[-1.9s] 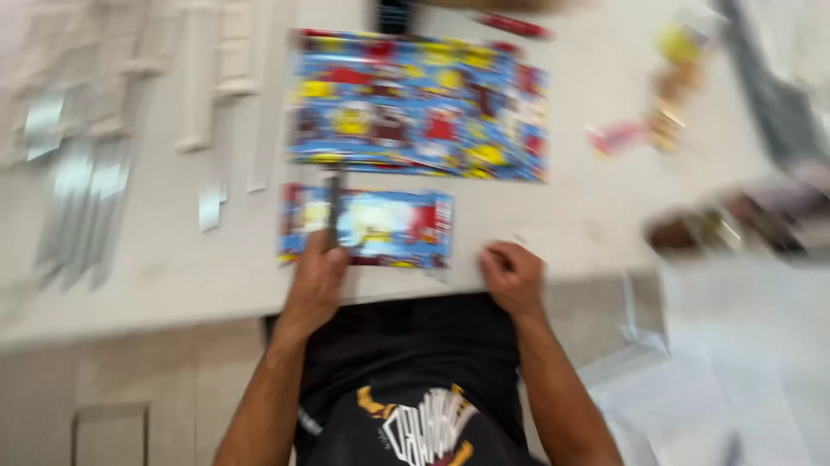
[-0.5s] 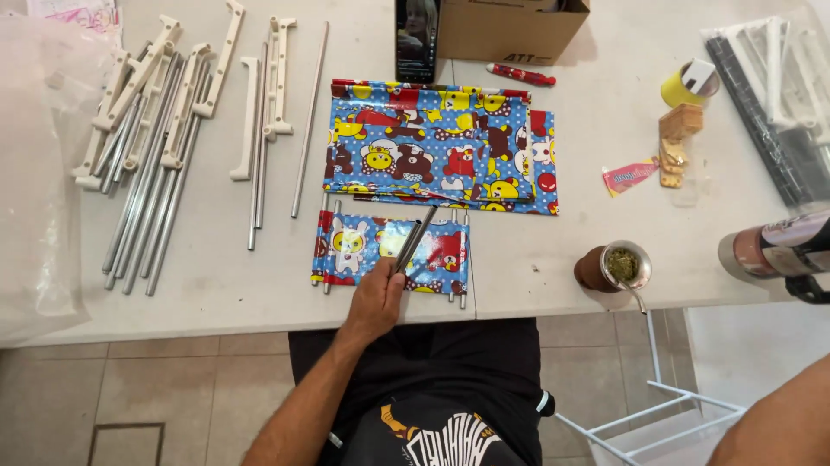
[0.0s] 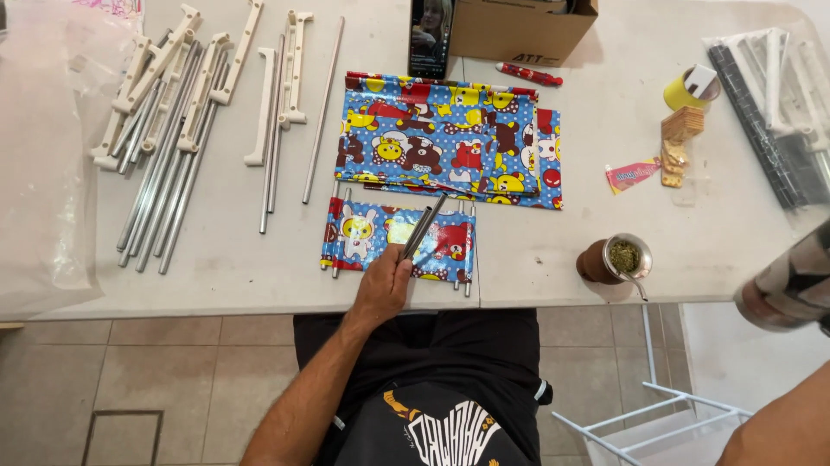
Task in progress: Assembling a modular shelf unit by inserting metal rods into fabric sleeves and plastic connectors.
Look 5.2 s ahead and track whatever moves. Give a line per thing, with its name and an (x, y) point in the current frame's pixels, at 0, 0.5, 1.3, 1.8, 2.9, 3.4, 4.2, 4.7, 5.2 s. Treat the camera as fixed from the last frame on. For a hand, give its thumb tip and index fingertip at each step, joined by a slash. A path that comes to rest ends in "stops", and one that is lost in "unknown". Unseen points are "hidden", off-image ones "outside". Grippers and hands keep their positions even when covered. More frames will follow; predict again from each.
steel thermos with black handle: hidden (775, 304) (776, 312) (780, 311) hidden hidden (745, 244) stops
mate cup with metal straw: (615, 259) (615, 259) (615, 259) (615, 259) (615, 259) (615, 259) (619, 256) (594, 262) (510, 312)

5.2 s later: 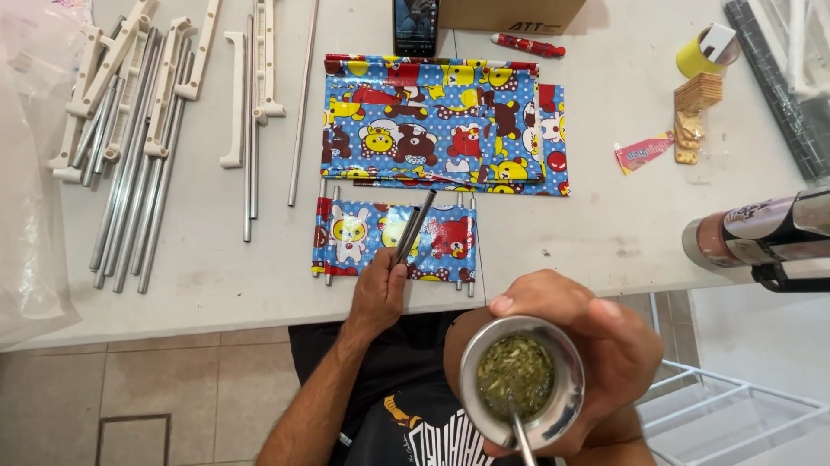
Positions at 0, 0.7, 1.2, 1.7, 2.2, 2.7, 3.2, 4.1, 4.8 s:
mate cup with metal straw: (516, 375) (537, 361) (623, 266) (680, 239) stops
pair of short metal rods: (412, 230) (415, 230) (415, 229) (454, 265) (526, 279) (527, 237) (524, 239) (505, 266) (496, 312)
small cartoon-print fabric sleeve: (401, 136) (401, 136) (401, 136) (401, 136) (401, 136) (401, 136) (407, 138) (422, 276) (436, 312)
left hand: (403, 264)/(402, 266) (405, 264)/(404, 266) (405, 264)/(406, 263) (427, 279)/(423, 289) (491, 293)/(493, 288) (483, 170)/(481, 146) (470, 172)/(464, 167) (376, 292)/(380, 289) (436, 283)/(442, 257)
right hand: (498, 445)/(605, 309) (507, 430)/(627, 302) (594, 300)/(706, 226) (658, 235)/(739, 227) (522, 302)/(527, 270) (525, 236)/(509, 233) (519, 240)/(505, 236) (455, 297)/(467, 246) (449, 305)/(462, 294)

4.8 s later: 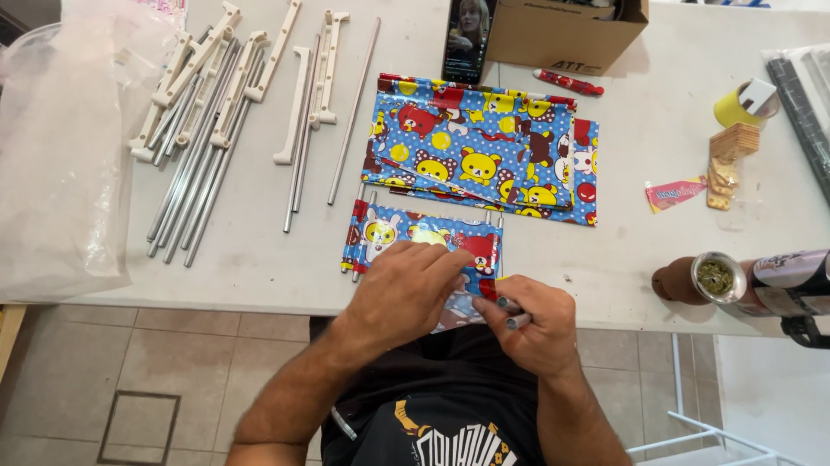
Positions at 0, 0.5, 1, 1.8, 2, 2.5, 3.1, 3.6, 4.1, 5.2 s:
pair of short metal rods: (516, 313) (547, 278) (530, 283) (532, 284) (532, 283) (530, 281) (520, 274) (515, 270) (510, 270) (535, 257)
small cartoon-print fabric sleeve: (460, 300) (468, 299) (464, 306) (461, 312) (461, 313) (457, 314) (446, 310) (442, 304) (460, 302) (431, 302)
left hand: (462, 278)/(470, 255) (457, 294)/(458, 245) (459, 292)/(468, 248) (457, 290)/(469, 248) (456, 290)/(468, 247) (456, 288)/(469, 250) (478, 261)/(459, 259) (463, 249)/(475, 246) (463, 254)/(483, 248) (464, 260)/(447, 254)
right hand: (472, 301)/(485, 293) (536, 282)/(525, 272) (529, 280)/(523, 281) (529, 281)/(524, 283) (531, 282)/(525, 283) (526, 282)/(523, 283) (537, 273)/(537, 265) (527, 262)/(528, 268) (533, 255)/(524, 262) (563, 262)/(564, 244)

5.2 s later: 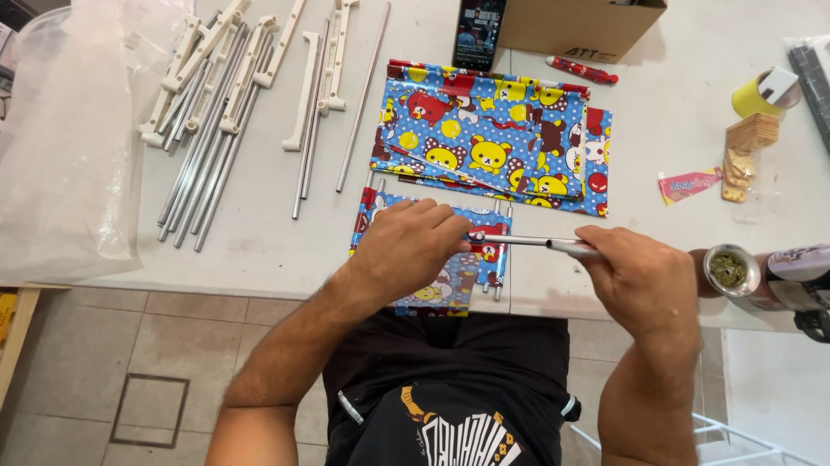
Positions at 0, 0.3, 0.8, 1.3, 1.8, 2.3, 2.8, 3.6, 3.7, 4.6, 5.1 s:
pair of short metal rods: (545, 243) (533, 252) (508, 259) (521, 249) (496, 245) (494, 244) (494, 246) (495, 256) (492, 256) (495, 251) (492, 259)
small cartoon-print fabric sleeve: (441, 285) (468, 289) (461, 242) (447, 209) (444, 198) (443, 200) (443, 201) (438, 208) (438, 208) (441, 201) (441, 201)
left hand: (473, 245)/(455, 240) (503, 244)/(493, 236) (471, 165)/(490, 159) (482, 274)/(478, 249) (452, 247)/(450, 242) (453, 251)/(453, 247) (452, 251)/(451, 248) (460, 258)/(460, 250) (461, 257)/(462, 250) (469, 249)/(466, 242) (470, 249)/(466, 240)
right hand: (573, 248)/(574, 230) (530, 242)/(530, 235) (473, 283)/(481, 257) (482, 262)/(496, 243) (514, 252)/(502, 252) (508, 248)/(506, 248) (508, 250)/(507, 250) (506, 259)/(507, 255) (506, 260)/(506, 256) (510, 260)/(510, 255) (503, 272)/(501, 262)

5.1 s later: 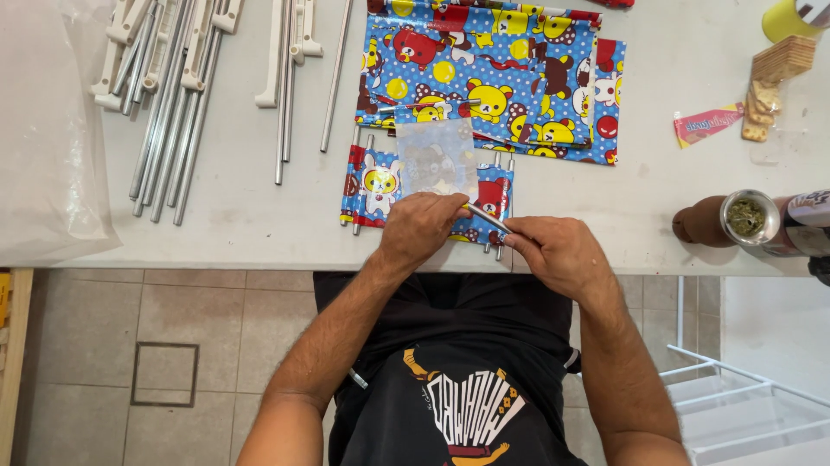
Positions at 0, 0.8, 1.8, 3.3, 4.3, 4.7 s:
pair of short metal rods: (493, 220) (497, 224) (494, 221) (493, 189) (364, 184) (364, 184)
small cartoon-print fabric sleeve: (436, 158) (435, 159) (436, 156) (473, 204) (434, 196) (431, 197)
left hand: (468, 210)/(464, 200) (465, 215)/(459, 207) (473, 221)/(468, 211) (469, 188)/(479, 176) (363, 167)/(345, 148) (359, 166)/(344, 148)
right hand: (504, 234)/(502, 223) (508, 236)/(504, 224) (512, 228)/(508, 219) (483, 206)/(497, 174) outside outside

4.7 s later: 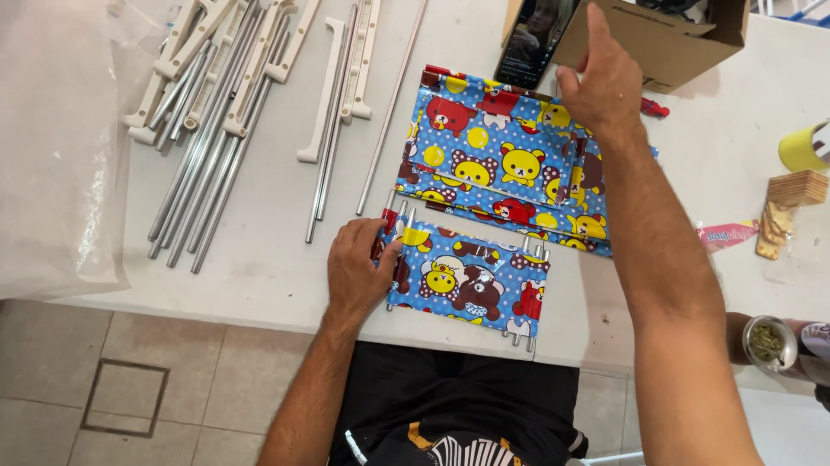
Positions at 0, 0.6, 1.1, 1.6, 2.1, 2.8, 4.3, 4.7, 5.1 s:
white plastic connector bar: (257, 70) (257, 70) (257, 70) (257, 70) (261, 64) (293, 51) (318, 44) (315, 75) (315, 75)
left hand: (399, 243)/(384, 222) (396, 242)/(384, 223) (382, 237)/(370, 220) (257, 139)/(234, 105) (259, 101)/(257, 91) (299, 104)/(290, 94) (311, 110)/(312, 95) (299, 113)/(291, 102) (213, 124)/(201, 118)
right hand: (556, 69)/(590, 6) (529, 95)/(531, 48) (543, 93)/(569, 34) (585, 297)/(614, 274) (571, 313)/(589, 297) (514, 104)/(530, 55) (507, 102)/(522, 66) (512, 168)/(527, 139) (594, 264)/(595, 256)

